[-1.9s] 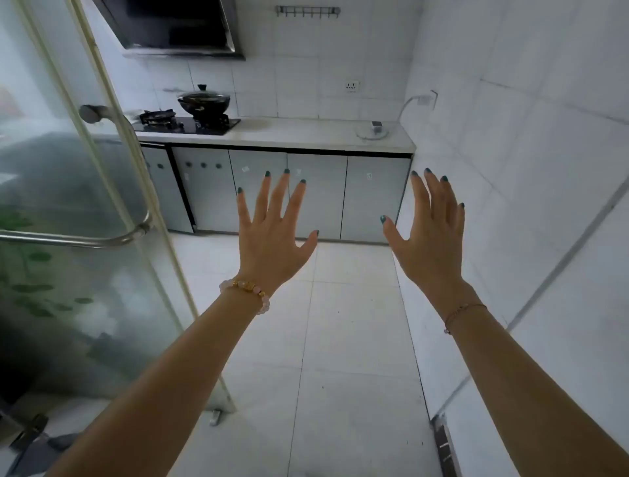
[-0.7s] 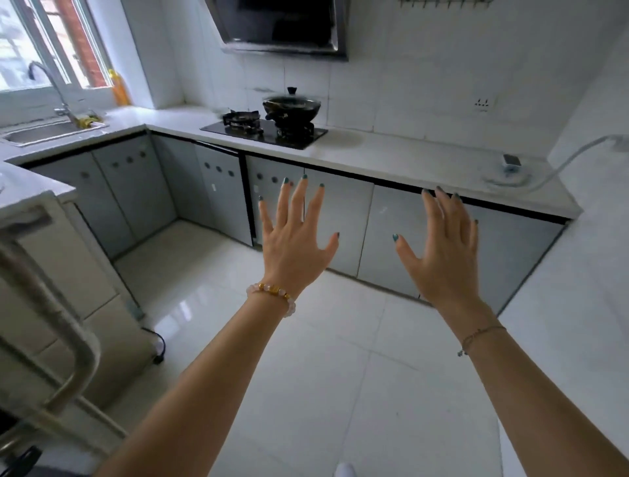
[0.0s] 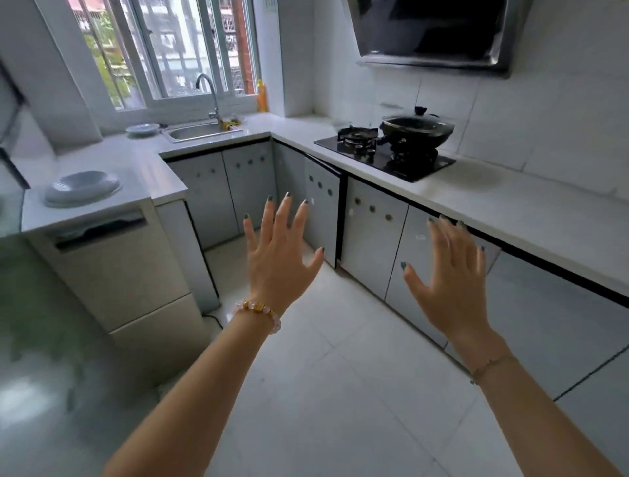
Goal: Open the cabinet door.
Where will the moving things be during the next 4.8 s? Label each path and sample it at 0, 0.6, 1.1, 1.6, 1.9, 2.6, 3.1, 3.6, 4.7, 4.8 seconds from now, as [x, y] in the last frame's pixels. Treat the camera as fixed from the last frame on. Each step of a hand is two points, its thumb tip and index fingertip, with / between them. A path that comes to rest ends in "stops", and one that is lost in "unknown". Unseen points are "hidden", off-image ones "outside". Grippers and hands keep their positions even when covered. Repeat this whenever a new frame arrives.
left hand: [320, 248]/[301, 202] [291, 180]/[275, 150] [275, 168]/[261, 143] [272, 146]/[261, 126] [264, 142]/[253, 124] [230, 133]/[219, 120] [215, 135]/[203, 123] [217, 138]/[204, 130] [211, 145]/[215, 150] [212, 144]/[216, 149]
right hand: [406, 264]/[432, 222] [340, 173]/[352, 145] [320, 159]/[328, 137] [308, 136]/[314, 121] [295, 134]/[300, 119] [254, 124]/[256, 111] [237, 125]/[238, 114] [233, 129]/[232, 121] [237, 136]/[236, 130] [237, 136]/[236, 130]

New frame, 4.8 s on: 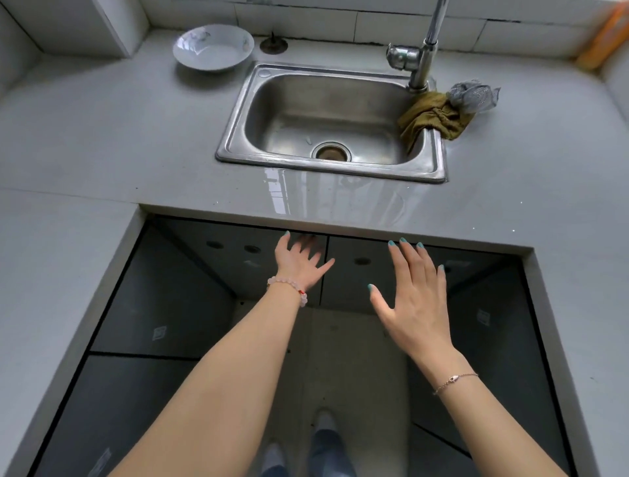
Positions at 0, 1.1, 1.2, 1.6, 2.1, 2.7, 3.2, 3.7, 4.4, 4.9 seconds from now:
gray cabinet door with round vents: [254, 263] [238, 285] [232, 292] [213, 307] [220, 302] [250, 276] [235, 279] stops
plain gray cabinet door: [110, 413] [110, 413] [110, 413] [110, 413] [110, 413] [110, 413] [110, 413] [93, 460] [124, 456] outside
left hand: [296, 231]/[311, 232] [268, 315]/[279, 305] [261, 326]/[271, 315] [218, 363]/[230, 351] [245, 340]/[258, 331] [263, 286]/[274, 277] [86, 418]/[101, 390] [52, 411]/[80, 369] [110, 423]/[121, 391] outside/[159, 475]
right hand: [372, 285]/[393, 244] [359, 320]/[384, 275] [354, 330]/[379, 285] [337, 356]/[363, 307] [330, 333]/[356, 285] [334, 292]/[352, 244] [202, 339]/[199, 285] [118, 320]/[103, 267] [128, 321]/[100, 276] [149, 337]/[115, 295]

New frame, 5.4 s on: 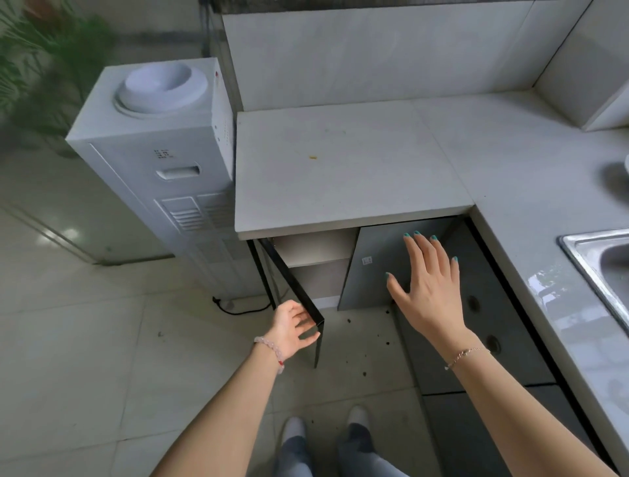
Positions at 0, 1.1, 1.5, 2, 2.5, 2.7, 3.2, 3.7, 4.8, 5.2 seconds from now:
plain gray cabinet door: [293, 297] [302, 263] [302, 263] [302, 263] hidden hidden hidden hidden hidden hidden
left hand: [302, 308]/[314, 308] [353, 251]/[370, 250] [461, 240]/[469, 228] [551, 329]/[604, 294] [550, 413]/outside [558, 474]/outside outside outside outside outside
right hand: [391, 273]/[409, 236] [425, 269]/[456, 239] [511, 287]/[552, 264] [622, 409]/outside outside outside outside outside outside outside

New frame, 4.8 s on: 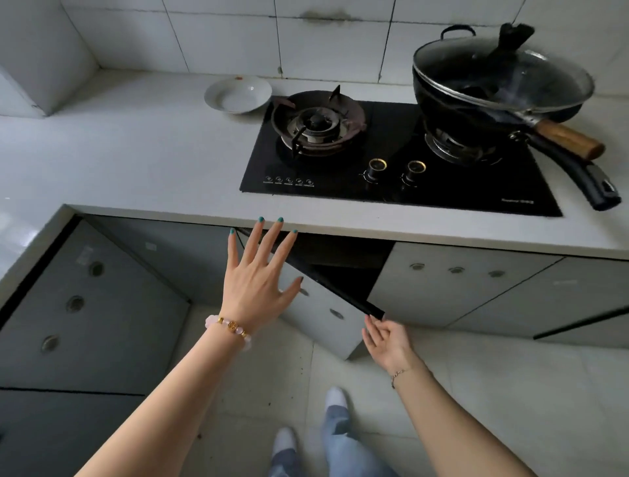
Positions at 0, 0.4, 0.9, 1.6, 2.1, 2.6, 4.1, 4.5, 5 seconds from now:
gray cabinet door with round vents and sticker: [313, 300] [293, 327] [307, 319] [306, 279] stops
gray cabinet door with round vents and metallic back: [457, 285] [457, 285] [457, 285] [457, 285] [461, 285] [462, 320] [517, 364] [523, 361] [523, 361]
left hand: [300, 276]/[289, 230] [287, 301]/[280, 251] [297, 302]/[293, 252] [360, 263]/[346, 221] [353, 258]/[339, 215] [388, 281]/[383, 234] [414, 303]/[423, 257] [410, 298]/[418, 252] [398, 315]/[405, 267]
right hand: [376, 329]/[369, 313] [334, 379]/[330, 362] [364, 353]/[356, 345] [442, 262]/[422, 253] [441, 256]/[415, 250] [483, 335]/[457, 329] [615, 457]/outside [533, 369]/[565, 345] [486, 351]/[525, 322]

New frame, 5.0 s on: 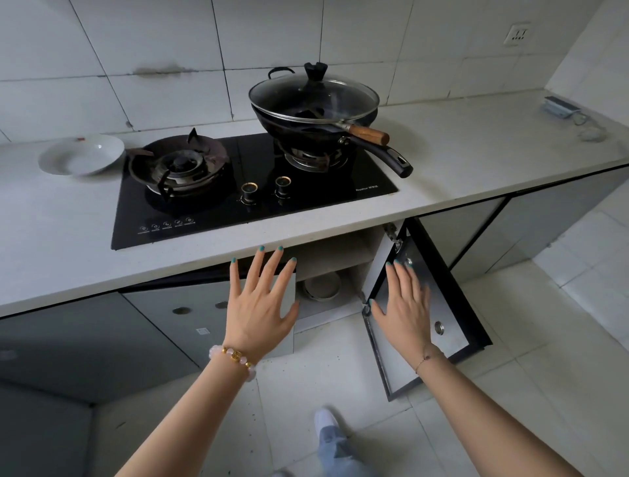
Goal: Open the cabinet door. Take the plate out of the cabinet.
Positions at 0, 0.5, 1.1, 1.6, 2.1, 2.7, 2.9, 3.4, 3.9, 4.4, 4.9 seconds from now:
stack of white floral plates: [321, 286] [321, 286] [321, 286] [321, 286] [321, 286] [323, 287] [323, 286] [326, 291] [339, 305] [354, 319] [373, 302]
left hand: [296, 303]/[287, 261] [312, 318]/[301, 283] [342, 305]/[325, 282] [334, 318]/[323, 304] [326, 322]/[320, 307] [322, 332]/[317, 316] [321, 333]/[316, 317] [321, 335]/[317, 319] [333, 337]/[327, 321] [342, 341]/[333, 321] [333, 311]/[319, 295]
right hand: [374, 305]/[391, 271] [372, 303]/[386, 269] [360, 290]/[364, 264] [344, 304]/[348, 285] [333, 299]/[338, 292] [328, 294]/[327, 295] [328, 294]/[327, 294] [333, 302]/[334, 299] [347, 319]/[347, 316] [366, 338]/[365, 335] [397, 326]/[393, 320]

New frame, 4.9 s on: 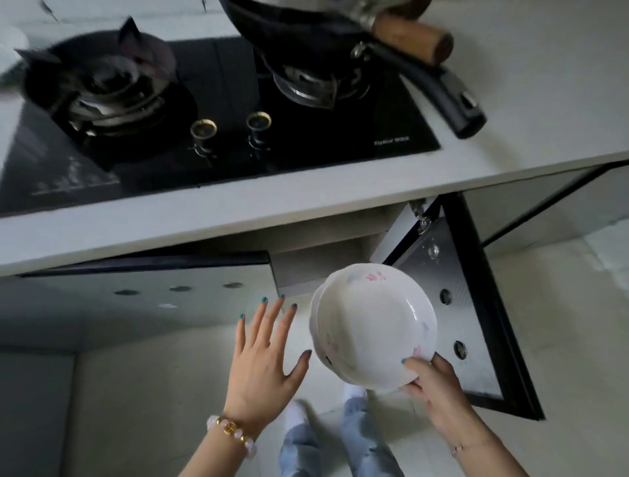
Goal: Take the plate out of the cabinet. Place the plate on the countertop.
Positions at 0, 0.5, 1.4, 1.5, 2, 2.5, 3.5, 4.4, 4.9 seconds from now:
gray cabinet door with round vents and metallic back: [457, 310] [457, 310] [457, 310] [457, 310] [457, 310] [447, 315] [365, 302] [348, 316] [348, 316]
stack of white floral plates: [374, 326] [386, 322] [340, 284] [334, 281] [297, 240] [338, 241] [214, 255] [181, 272] [170, 281]
left hand: [308, 347]/[294, 310] [267, 333]/[258, 292] [244, 277]/[276, 271] [239, 276]/[279, 277] [215, 250]/[230, 236] [261, 261]/[288, 238] [87, 298]/[148, 266] [32, 325]/[111, 285] [1, 335]/[82, 292]
right hand: [404, 357]/[399, 348] [435, 363]/[423, 342] [401, 311]/[386, 297] [395, 298]/[380, 292] [515, 268]/[498, 258] [496, 345]/[491, 335] [359, 300]/[349, 295] [281, 234]/[249, 228] [266, 256]/[259, 257]

